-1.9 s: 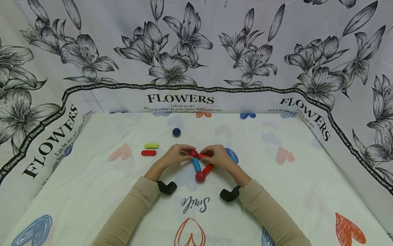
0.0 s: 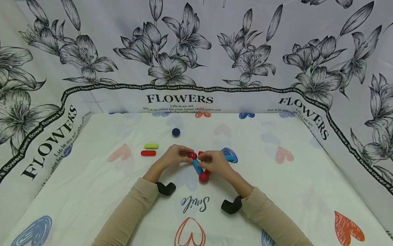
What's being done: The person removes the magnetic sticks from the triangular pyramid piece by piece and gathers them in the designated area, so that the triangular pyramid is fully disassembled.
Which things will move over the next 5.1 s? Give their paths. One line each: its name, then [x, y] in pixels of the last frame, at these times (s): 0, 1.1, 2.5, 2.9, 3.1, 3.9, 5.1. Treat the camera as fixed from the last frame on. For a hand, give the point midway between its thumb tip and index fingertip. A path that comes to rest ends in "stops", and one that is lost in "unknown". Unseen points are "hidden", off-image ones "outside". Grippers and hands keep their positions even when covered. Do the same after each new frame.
red magnetic ball: [193, 156] [192, 156] [177, 148] [173, 144] [170, 142] [164, 133] [166, 133]
left hand: [189, 157] [188, 156] [173, 147] [168, 144] [165, 142] [159, 132] [158, 128]
right hand: [193, 162] [189, 166] [193, 172] [197, 180] stops

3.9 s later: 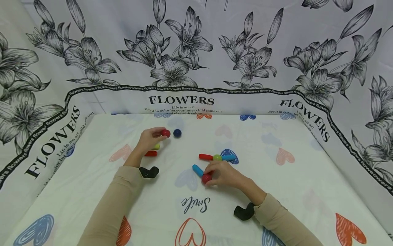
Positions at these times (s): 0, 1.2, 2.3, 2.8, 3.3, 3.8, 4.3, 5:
blue magnetic stick: [198, 171] [197, 169] [198, 171] [199, 171] [198, 171] [197, 171] [196, 172] [186, 167]
left hand: [161, 133] [160, 129] [177, 150] [193, 167] [197, 174] [196, 175] [195, 176] [185, 170]

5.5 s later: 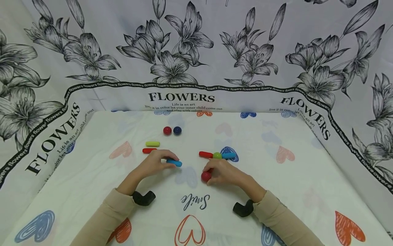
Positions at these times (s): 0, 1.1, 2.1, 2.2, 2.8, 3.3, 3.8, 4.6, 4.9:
red magnetic ball: [206, 176] hidden [206, 176] [206, 176] [204, 174] [204, 174] [201, 172] stops
blue magnetic stick: [174, 162] [152, 159] [147, 157] stops
blue magnetic stick: [228, 155] [228, 155] [228, 155] [228, 155] [233, 160] [234, 160] [237, 164] stops
left hand: [173, 165] [150, 160] [144, 158] [144, 158] [146, 156] [155, 157] [174, 168] [194, 173] [197, 173]

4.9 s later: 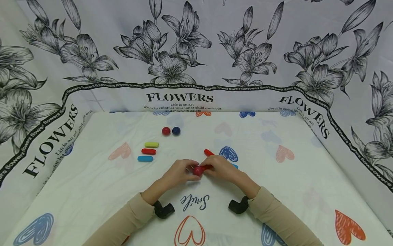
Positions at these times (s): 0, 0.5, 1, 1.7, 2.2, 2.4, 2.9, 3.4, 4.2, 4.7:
red magnetic ball: [197, 172] [198, 171] [195, 172] [188, 163] [183, 158] [181, 156] [175, 149] [167, 142] [156, 134] [155, 130]
blue magnetic stick: [235, 166] [235, 166] [233, 165] [231, 162] [224, 162] stops
left hand: [196, 174] [196, 174] [193, 174] [186, 165] [181, 159] [179, 157] [172, 150] [163, 143] [152, 133] [150, 129]
right hand: [197, 171] [197, 172] [198, 173] [198, 177] [207, 164] [210, 162] stops

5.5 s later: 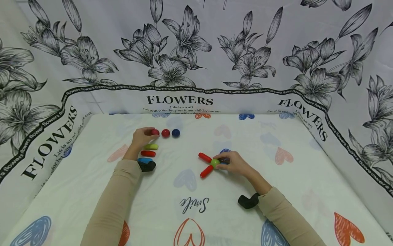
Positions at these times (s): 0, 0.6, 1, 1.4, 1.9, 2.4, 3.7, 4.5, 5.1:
red magnetic stick: [205, 158] [205, 158] [205, 159] [203, 160] [199, 164] [197, 167] [195, 169] [195, 170] [186, 168]
red magnetic stick: [206, 172] [206, 172] [206, 172] [205, 174] [202, 178] [201, 182] stops
green magnetic ball: [215, 163] [215, 163] [215, 164] [213, 165] [210, 169] [208, 171] stops
blue magnetic stick: [224, 162] [223, 164] [223, 164] [222, 165] [220, 168] [218, 171] stops
left hand: [150, 132] [147, 130] [148, 130] [157, 137] [171, 150] [181, 160] [193, 171] [192, 172] [183, 171]
right hand: [211, 165] [211, 165] [211, 166] [209, 167] [205, 170] [203, 173] stops

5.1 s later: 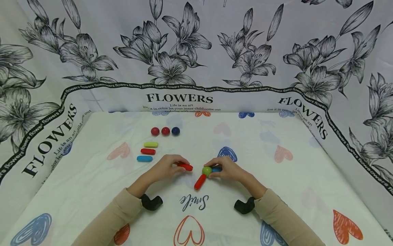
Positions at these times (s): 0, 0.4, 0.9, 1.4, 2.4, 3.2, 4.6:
red magnetic stick: [185, 166] [176, 164] [164, 162] [153, 161] [141, 162] [145, 159] [145, 160]
left hand: [183, 169] [173, 166] [162, 166] [149, 164] [137, 164] [141, 160] [184, 176]

